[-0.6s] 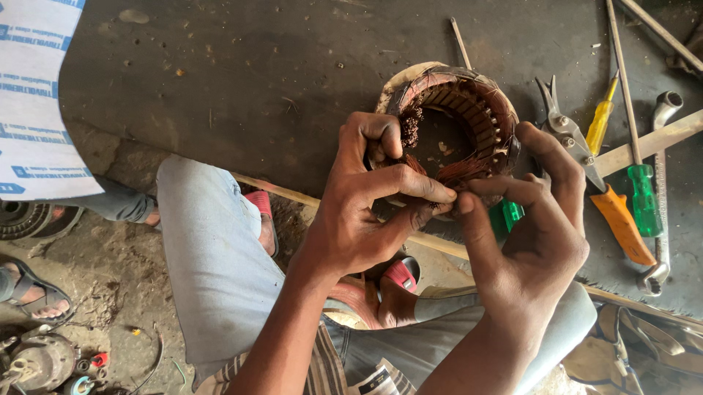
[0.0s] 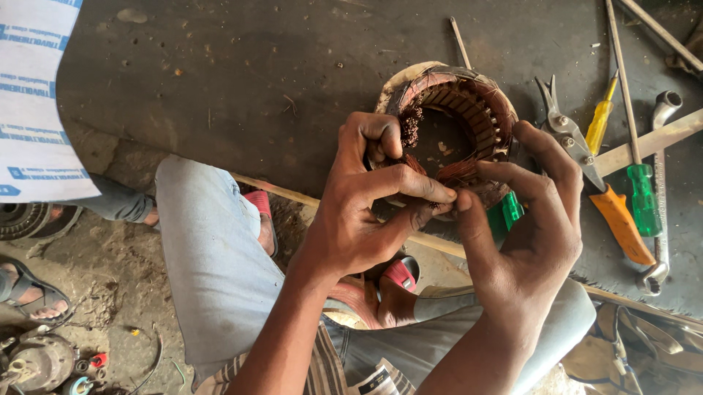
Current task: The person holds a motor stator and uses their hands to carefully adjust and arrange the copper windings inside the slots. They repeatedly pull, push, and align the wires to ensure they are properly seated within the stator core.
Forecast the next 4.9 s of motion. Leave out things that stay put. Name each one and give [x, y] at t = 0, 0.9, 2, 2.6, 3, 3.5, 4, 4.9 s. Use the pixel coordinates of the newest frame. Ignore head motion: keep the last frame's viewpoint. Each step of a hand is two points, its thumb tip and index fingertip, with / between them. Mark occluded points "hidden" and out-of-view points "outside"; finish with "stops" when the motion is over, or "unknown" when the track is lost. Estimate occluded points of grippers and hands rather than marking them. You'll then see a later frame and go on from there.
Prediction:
left hand: [437, 213]/[444, 197] [435, 212]/[444, 197] [433, 213]/[442, 191] [438, 218]/[442, 176] [430, 222]/[445, 185] [444, 222]/[441, 195] [440, 216]/[443, 189] [437, 218]/[440, 199]
right hand: [459, 192]/[485, 166] [458, 192]/[486, 175] [454, 210]/[467, 195] [453, 208]/[466, 201] [451, 211]/[465, 206] [478, 195]/[486, 178] [467, 199]/[478, 186] [468, 199]/[484, 178]

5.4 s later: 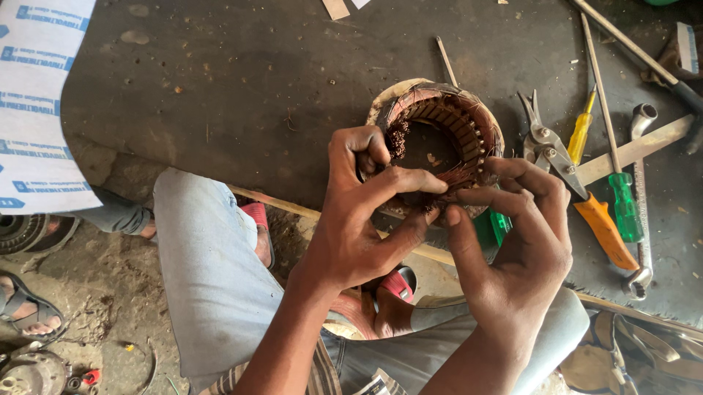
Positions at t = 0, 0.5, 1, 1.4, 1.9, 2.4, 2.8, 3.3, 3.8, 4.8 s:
left hand: [423, 220]/[434, 187] [429, 223]/[429, 198] [430, 220]/[430, 200] [423, 222]/[430, 200] [429, 221]/[433, 196] [428, 221]/[434, 183] [429, 225]/[434, 203] [439, 216]/[433, 193] [439, 224]/[434, 201] [431, 224]/[434, 200]
right hand: [451, 212]/[464, 199] [456, 202]/[475, 177] [455, 206]/[468, 194] [446, 218]/[458, 193] [455, 208]/[469, 181] [459, 219]/[467, 192] [464, 205]/[478, 178] [458, 210]/[469, 186] [458, 209]/[469, 186] [455, 203]/[471, 190]

